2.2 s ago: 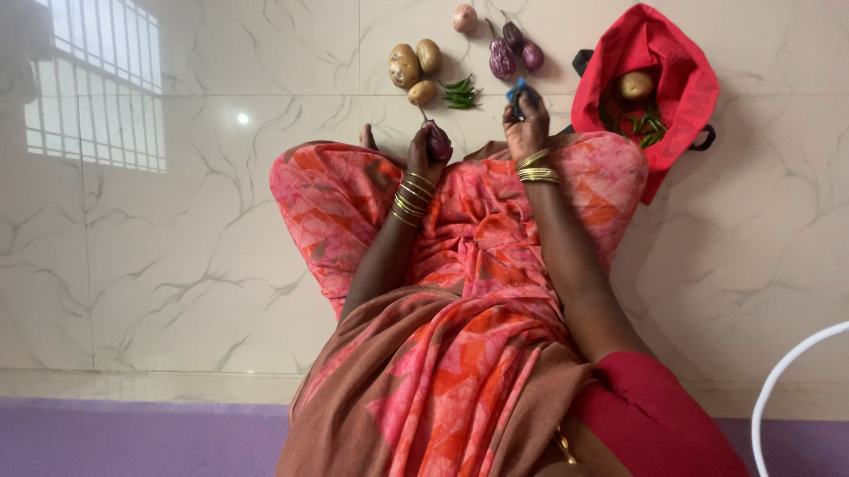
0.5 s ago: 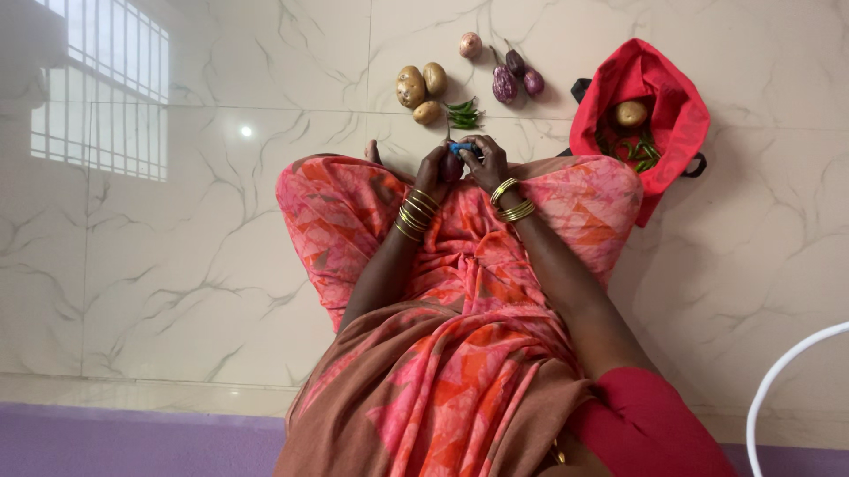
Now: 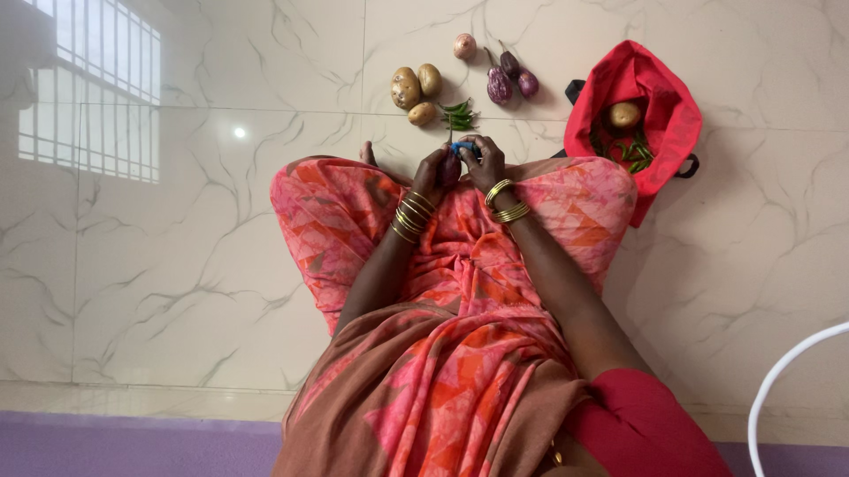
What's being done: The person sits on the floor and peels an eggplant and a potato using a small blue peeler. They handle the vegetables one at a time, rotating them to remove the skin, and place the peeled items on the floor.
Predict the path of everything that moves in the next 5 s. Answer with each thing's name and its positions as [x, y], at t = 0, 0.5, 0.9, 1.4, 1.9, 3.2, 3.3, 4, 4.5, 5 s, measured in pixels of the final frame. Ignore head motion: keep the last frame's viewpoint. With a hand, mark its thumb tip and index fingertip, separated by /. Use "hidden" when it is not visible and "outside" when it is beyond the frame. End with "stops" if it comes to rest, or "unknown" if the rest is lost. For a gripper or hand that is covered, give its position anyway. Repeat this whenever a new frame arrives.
small blue peeler: [464, 147] [453, 157] [454, 157] [460, 149] [462, 146] [457, 153] [463, 149] [461, 148] [450, 162] [455, 154]
left hand: [445, 144]/[454, 151] [431, 139]/[440, 140] [439, 141]/[440, 150] [437, 142]/[446, 142] [446, 145]/[451, 154] [443, 144]/[449, 147] [444, 145]/[450, 148] [445, 145]/[451, 153] [437, 143]/[439, 149] [437, 142]/[437, 154]
right hand: [461, 150]/[463, 141] [454, 159]/[453, 150] [452, 161]/[453, 151] [457, 152]/[459, 143] [460, 151]/[461, 141] [457, 155]/[456, 146] [460, 152]/[460, 143] [459, 152]/[460, 142] [451, 165]/[449, 156] [455, 158]/[454, 148]

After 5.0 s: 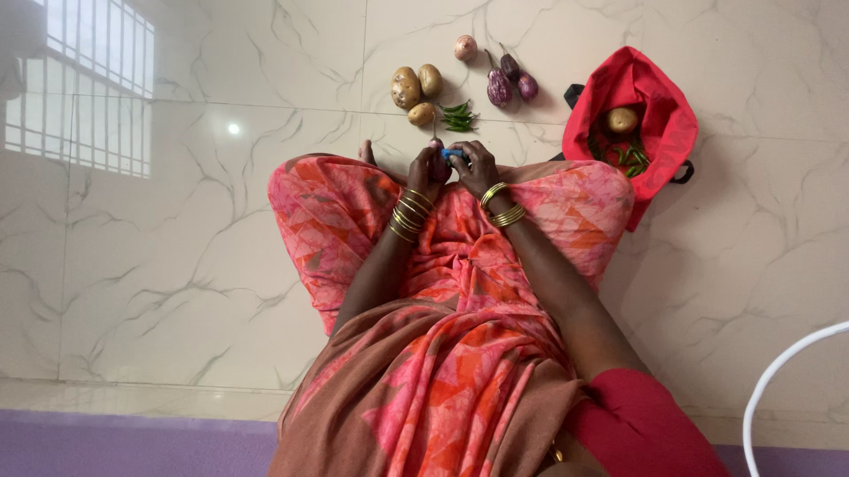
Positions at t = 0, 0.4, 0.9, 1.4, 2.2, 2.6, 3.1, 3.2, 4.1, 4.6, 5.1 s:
left hand: [434, 141]/[435, 153] [430, 142]/[434, 146] [428, 139]/[434, 140] [441, 140]/[445, 149] [441, 145]/[448, 153] [423, 135]/[429, 136] [454, 146]/[456, 150] [449, 144]/[453, 149] [431, 139]/[439, 143] [447, 145]/[450, 156] [437, 142]/[443, 143]

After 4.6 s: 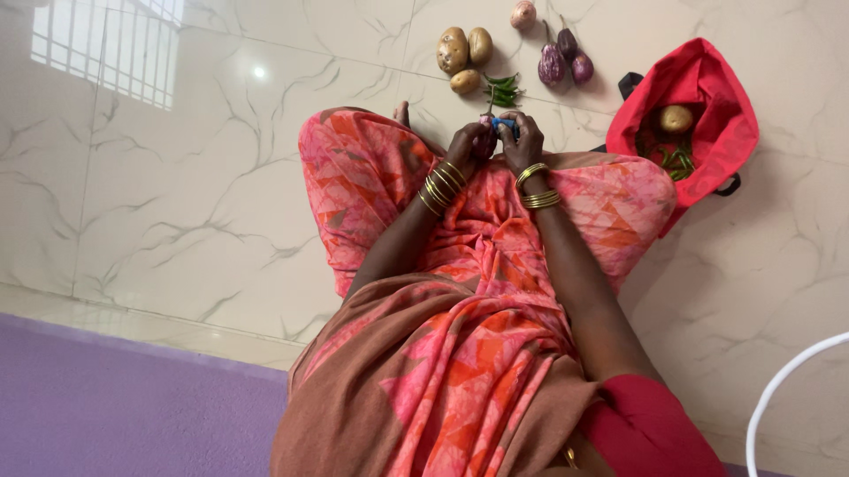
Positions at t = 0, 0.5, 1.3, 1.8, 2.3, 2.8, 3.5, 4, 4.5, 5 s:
small purple eggplant: [486, 131] [474, 121] [481, 127] [475, 122] [489, 132] [472, 120] [468, 122] [480, 129] [477, 124] [469, 122]
small blue peeler: [503, 123] [487, 133] [494, 127] [486, 135] [504, 122] [487, 135] [482, 139] [497, 123] [491, 128] [482, 139]
left hand: [486, 119]/[487, 131] [476, 114]/[481, 117] [482, 114]/[489, 123] [471, 102]/[479, 108] [488, 121]/[488, 136] [475, 108]/[479, 120] [473, 110]/[473, 116] [476, 117]/[485, 121] [477, 115]/[481, 123] [474, 113]/[477, 118]
right hand: [501, 123]/[504, 115] [488, 137]/[488, 127] [494, 131]/[495, 122] [486, 137]/[487, 128] [503, 122]/[505, 113] [486, 136]/[487, 128] [482, 142]/[482, 132] [495, 126]/[498, 118] [489, 130]/[491, 121] [481, 142]/[481, 132]

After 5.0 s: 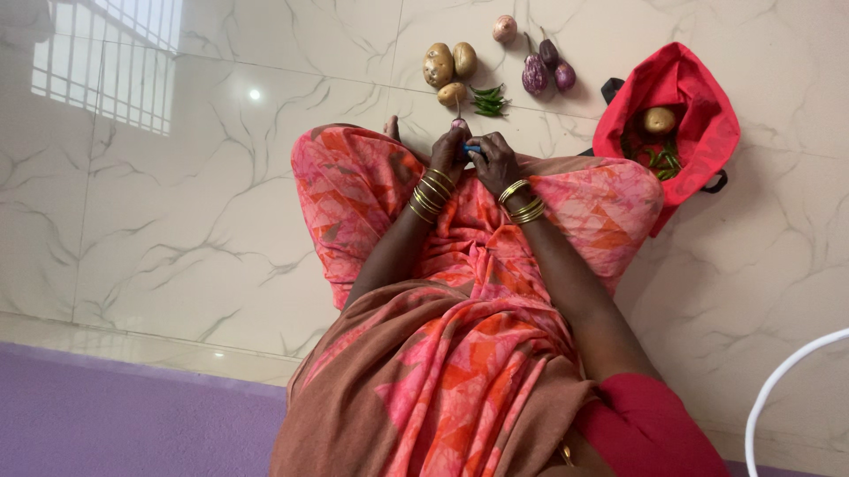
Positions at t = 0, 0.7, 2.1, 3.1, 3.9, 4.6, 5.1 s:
small blue peeler: [472, 148] [470, 150] [483, 133] [468, 149] [468, 148] [473, 145] [480, 137]
right hand: [471, 152]/[471, 141] [470, 150]/[470, 141] [482, 135]/[483, 126] [469, 152]/[467, 142] [469, 151]/[468, 142] [473, 148]/[473, 139] [477, 140]/[479, 131]

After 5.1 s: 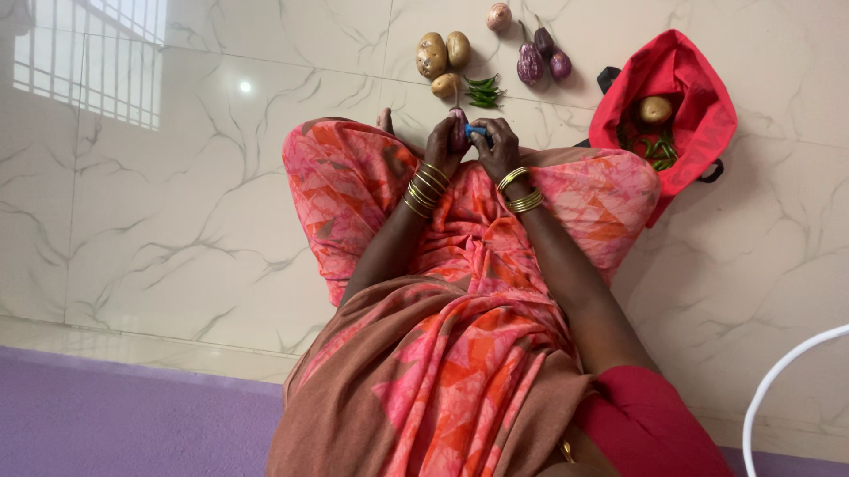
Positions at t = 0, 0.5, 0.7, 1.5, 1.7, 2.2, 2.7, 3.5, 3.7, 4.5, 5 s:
left hand: [451, 117]/[457, 119] [466, 116]/[472, 123] [453, 119]/[461, 119] [456, 115]/[460, 119] [458, 115]/[468, 118] [461, 117]/[466, 117] [468, 113]/[474, 127] [461, 122]/[472, 124] [460, 112]/[463, 122] [451, 106]/[454, 123] [468, 124]/[470, 130]

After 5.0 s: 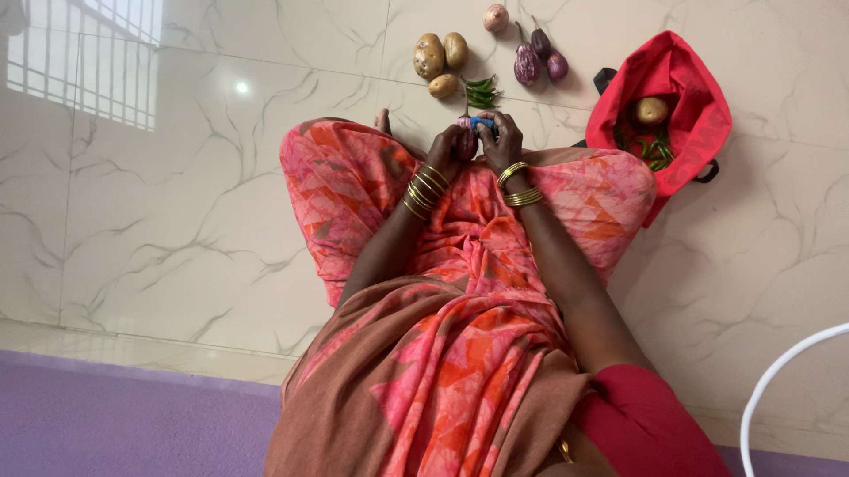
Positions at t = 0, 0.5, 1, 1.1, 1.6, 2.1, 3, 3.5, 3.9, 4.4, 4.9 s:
small purple eggplant: [466, 138] [450, 127] [450, 125] [448, 126] [459, 136] [460, 129] [460, 139] [460, 128] [459, 129] [463, 140] [455, 127]
small blue peeler: [482, 123] [465, 136] [466, 134] [463, 141] [475, 127] [472, 129] [477, 128] [469, 133] [478, 130] [478, 129] [463, 137]
left hand: [465, 122]/[468, 129] [450, 115]/[453, 120] [451, 106]/[458, 120] [456, 115]/[454, 118] [453, 116]/[462, 119] [459, 120]/[460, 127] [453, 121]/[466, 124] [457, 121]/[465, 119] [447, 115]/[460, 115] [456, 123]/[467, 123] [453, 121]/[460, 125]
right hand: [479, 124]/[481, 115] [466, 139]/[466, 129] [466, 137]/[467, 128] [463, 142]/[462, 132] [472, 131]/[473, 123] [471, 131]/[471, 122] [474, 129]/[476, 122] [469, 136]/[469, 126] [477, 134]/[479, 126] [477, 130]/[479, 121] [465, 140]/[465, 130]

